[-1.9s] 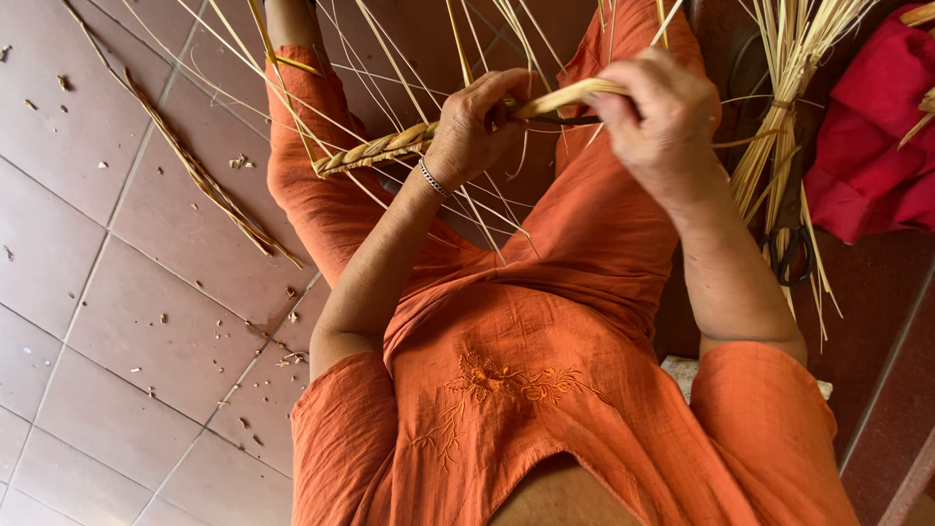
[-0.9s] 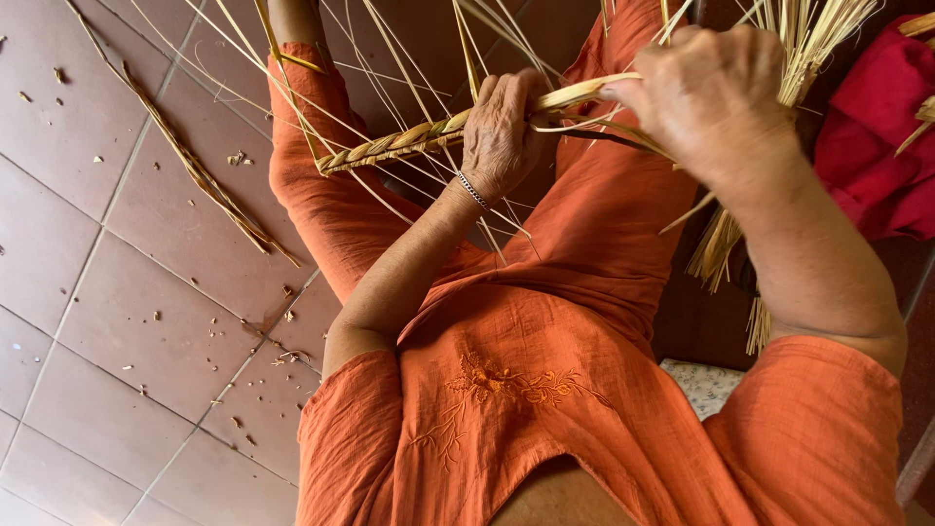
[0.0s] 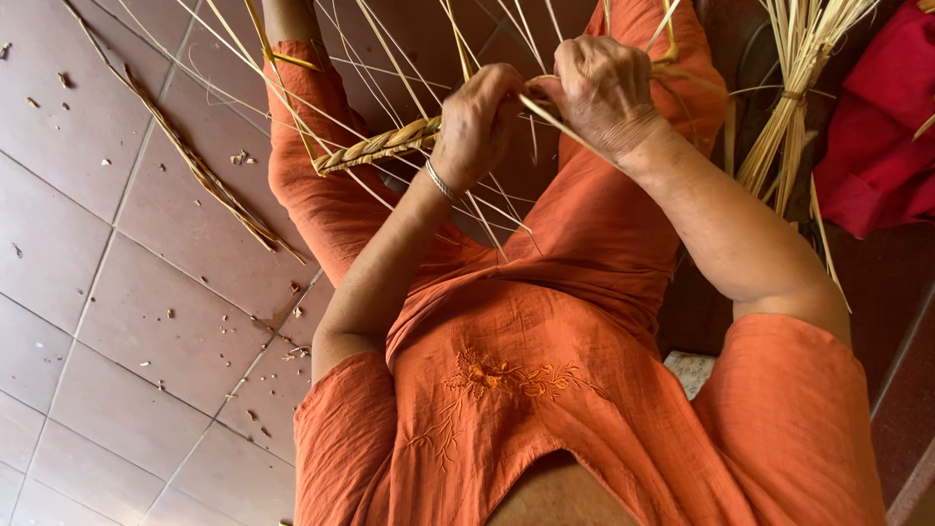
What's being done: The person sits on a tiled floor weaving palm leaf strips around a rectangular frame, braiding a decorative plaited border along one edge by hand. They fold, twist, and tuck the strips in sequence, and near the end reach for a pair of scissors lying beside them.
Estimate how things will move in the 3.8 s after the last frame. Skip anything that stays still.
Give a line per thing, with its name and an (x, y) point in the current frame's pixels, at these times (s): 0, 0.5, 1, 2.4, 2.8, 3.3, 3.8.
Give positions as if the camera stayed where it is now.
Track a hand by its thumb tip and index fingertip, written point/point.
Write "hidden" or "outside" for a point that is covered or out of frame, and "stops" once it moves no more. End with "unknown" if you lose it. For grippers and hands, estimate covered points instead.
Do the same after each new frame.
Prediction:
yellow rectangular frame with plaited border: (419, 131) (413, 135) (413, 134) (442, 123) (451, 119) (440, 123) (430, 128)
left hand: (516, 96)/(513, 92) (501, 44)/(502, 28) (524, 51)/outside (553, 118)/(558, 77) (571, 104)/(565, 83) (548, 89)/(546, 84) (533, 63)/(526, 23)
right hand: (531, 83)/(571, 78) (575, 111)/(594, 99) (571, 78)/(580, 53) (572, 85)/(576, 83) (622, 89)/(640, 96) (576, 62)/(618, 68) (647, 113)/(651, 125)

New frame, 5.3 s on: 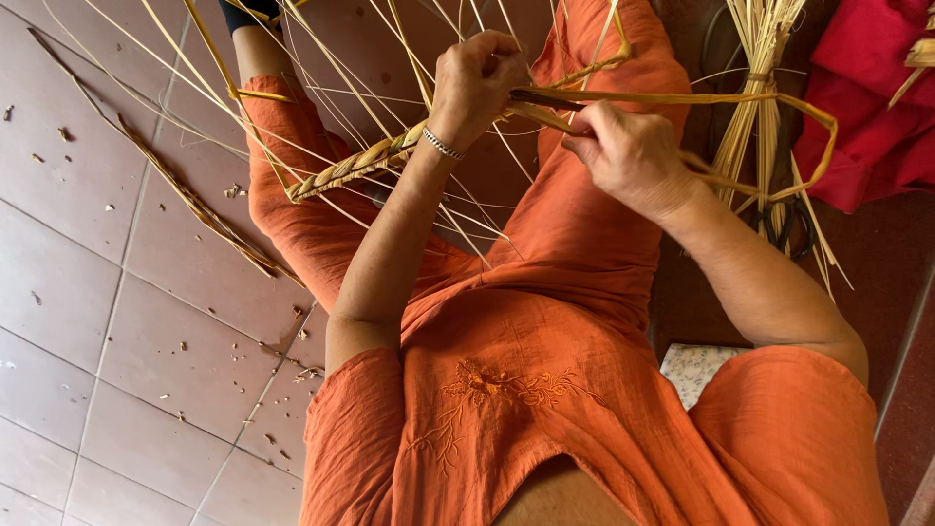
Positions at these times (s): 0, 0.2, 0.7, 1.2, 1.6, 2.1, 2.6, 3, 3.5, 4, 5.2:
yellow rectangular frame with plaited border: (412, 137) (416, 138) (434, 129) (429, 129) (425, 133) (422, 129) (411, 132) (414, 131) (426, 125) (430, 125) (399, 61)
left hand: (515, 58)/(517, 55) (515, 85)/(525, 67) (563, 114)/(552, 85) (539, 95)/(539, 80) (524, 56)/(516, 41) (533, 62)/(526, 57) (529, 64)/(529, 42) (535, 66)/(552, 48) (562, 111)/(567, 71) (564, 78)/(560, 62) (513, 32)/(513, 27)
right hand: (572, 138)/(588, 125) (602, 108)/(615, 100) (611, 84)/(627, 82) (561, 72)/(594, 70) (595, 108)/(605, 121) (733, 130)/(764, 134) (595, 109)/(600, 87) (610, 139)/(614, 112) (605, 61)/(628, 65) (589, 65)/(618, 49) unknown

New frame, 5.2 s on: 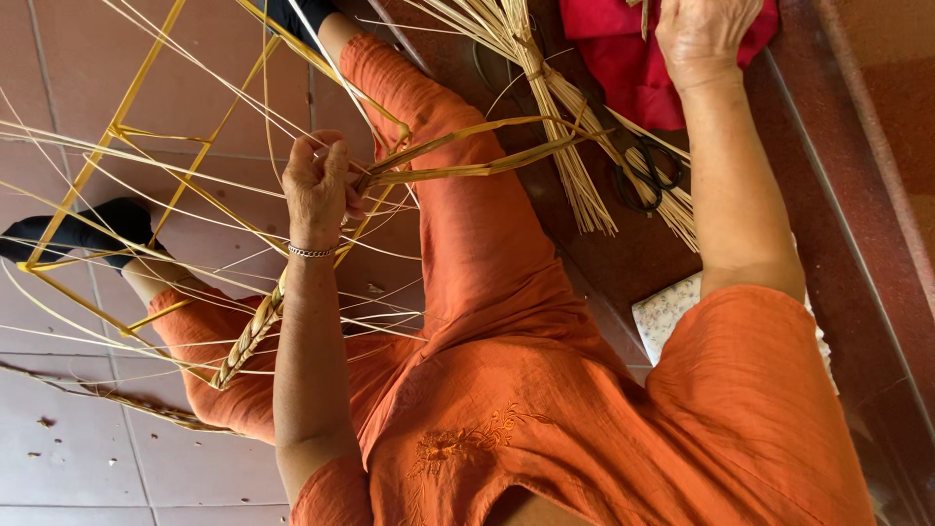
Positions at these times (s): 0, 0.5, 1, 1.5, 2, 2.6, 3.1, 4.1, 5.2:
yellow rectangular frame with plaited border: (263, 219) (267, 237) (294, 246) (295, 244) (299, 240) (290, 242) (298, 236) (291, 233) (283, 234)
long thick dried palm strip: hidden (585, 30) (554, 61) (559, 51) (566, 56) (567, 56) (534, 84) (560, 87) (376, 75)
left hand: (340, 144)/(340, 139) (358, 166)/(350, 156) (390, 181)/(383, 181) (380, 169)/(376, 169) (381, 146)/(355, 114) (417, 165)/(407, 129) (407, 128)/(394, 120) (372, 134)/(329, 93) (380, 115)/(370, 102)

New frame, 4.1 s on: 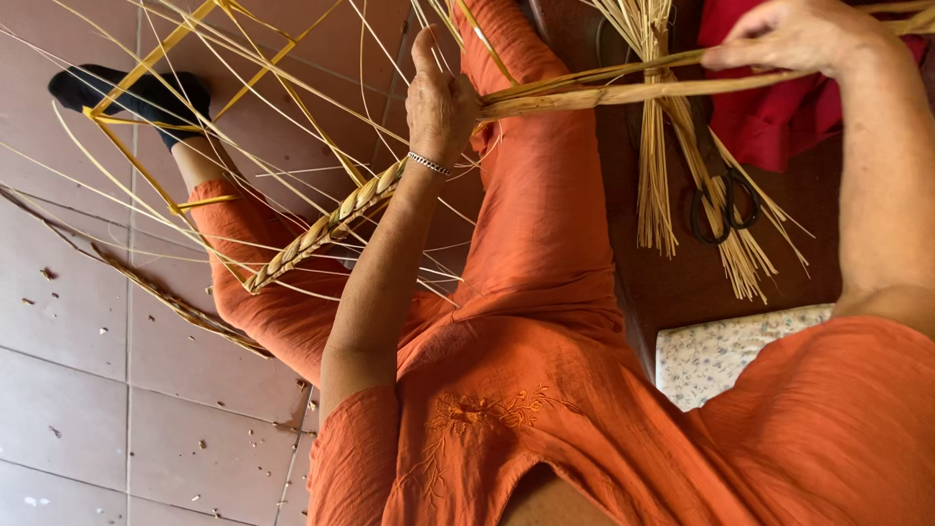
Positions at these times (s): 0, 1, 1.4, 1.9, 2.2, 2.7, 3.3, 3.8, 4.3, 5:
yellow rectangular frame with plaited border: (343, 158) (337, 156) (324, 158) (326, 152) (328, 154) (335, 155) (338, 165) (352, 165) (371, 175) (380, 171)
long thick dried palm strip: (657, 92) (480, 22) (438, 19) outside (437, 13) (642, 38) (369, 9) (553, 60) (576, 39) (605, 43)
left hand: (453, 82)/(424, 25) (469, 65)/(464, 49) (439, 71)/(420, 49) (478, 77)/(469, 88) (495, 85)/(491, 97) (537, 101)/(505, 107) (399, 55)/(386, 36) (493, 121)/(497, 90) (303, 229)/(289, 213) (217, 233)/(232, 223)
right hand: (707, 60)/(731, 55) (548, 25)/(546, 10) (487, 83)/(488, 84) outside unknown

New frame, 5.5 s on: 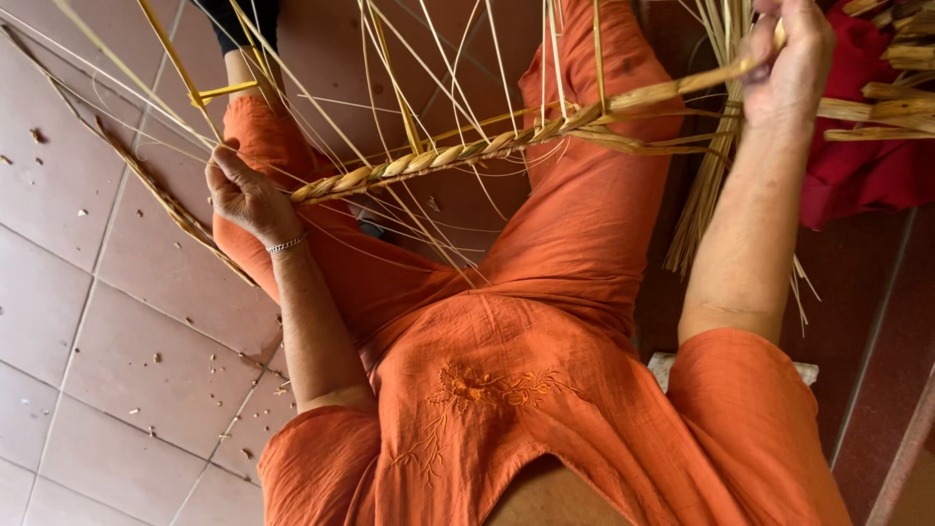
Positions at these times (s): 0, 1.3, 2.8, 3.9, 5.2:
yellow rectangular frame with plaited border: (421, 143) hidden (402, 128) (401, 119) (398, 127)
long thick dried palm strip: (701, 80) hidden (679, 202) (397, 227) (406, 284)
left hand: (219, 151)/(235, 141) (560, 135)/(569, 104) (433, 127)/(445, 117) (540, 162)/(548, 148) (525, 134)/(540, 113)

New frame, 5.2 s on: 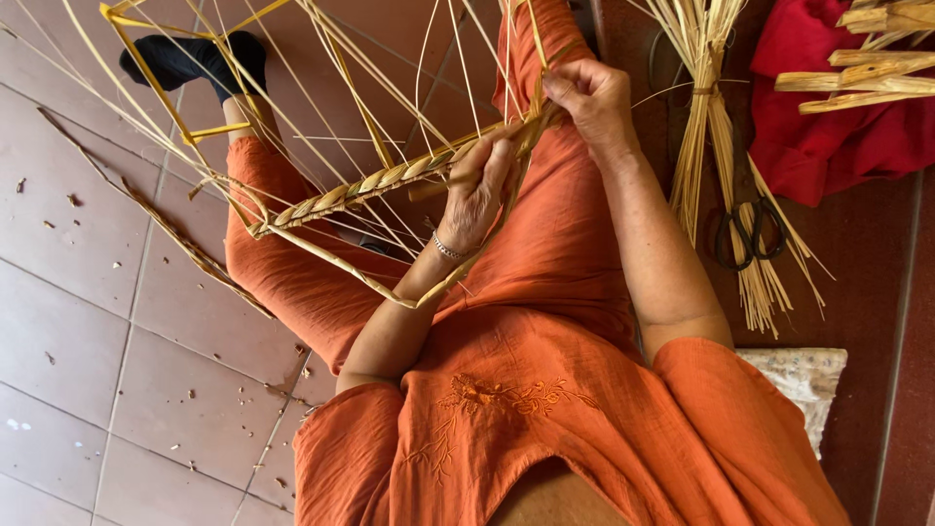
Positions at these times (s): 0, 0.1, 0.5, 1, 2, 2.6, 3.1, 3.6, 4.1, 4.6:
long thick dried palm strip: (409, 302) (412, 306) (423, 307) (423, 304) (336, 125) (319, 76) (329, 174) (354, 185) (342, 190) (332, 192)
left hand: (503, 146)/(516, 124) (501, 161)/(517, 157) (443, 189)/(421, 158) (354, 186)/(349, 172) (513, 63)/(492, 23) (491, 142)/(495, 131) (479, 169)/(452, 146) (389, 199)/(363, 218) (462, 186)/(457, 161) (441, 129)/(450, 115)
right hand: (546, 77)/(548, 80) (546, 78)/(549, 85) (541, 66)/(560, 57) (561, 117)/(542, 96) (543, 83)/(545, 76) (533, 82)/(534, 90) (541, 76)/(548, 85) (525, 73)/(529, 71) (526, 85)/(514, 85) (515, 100)/(517, 99)

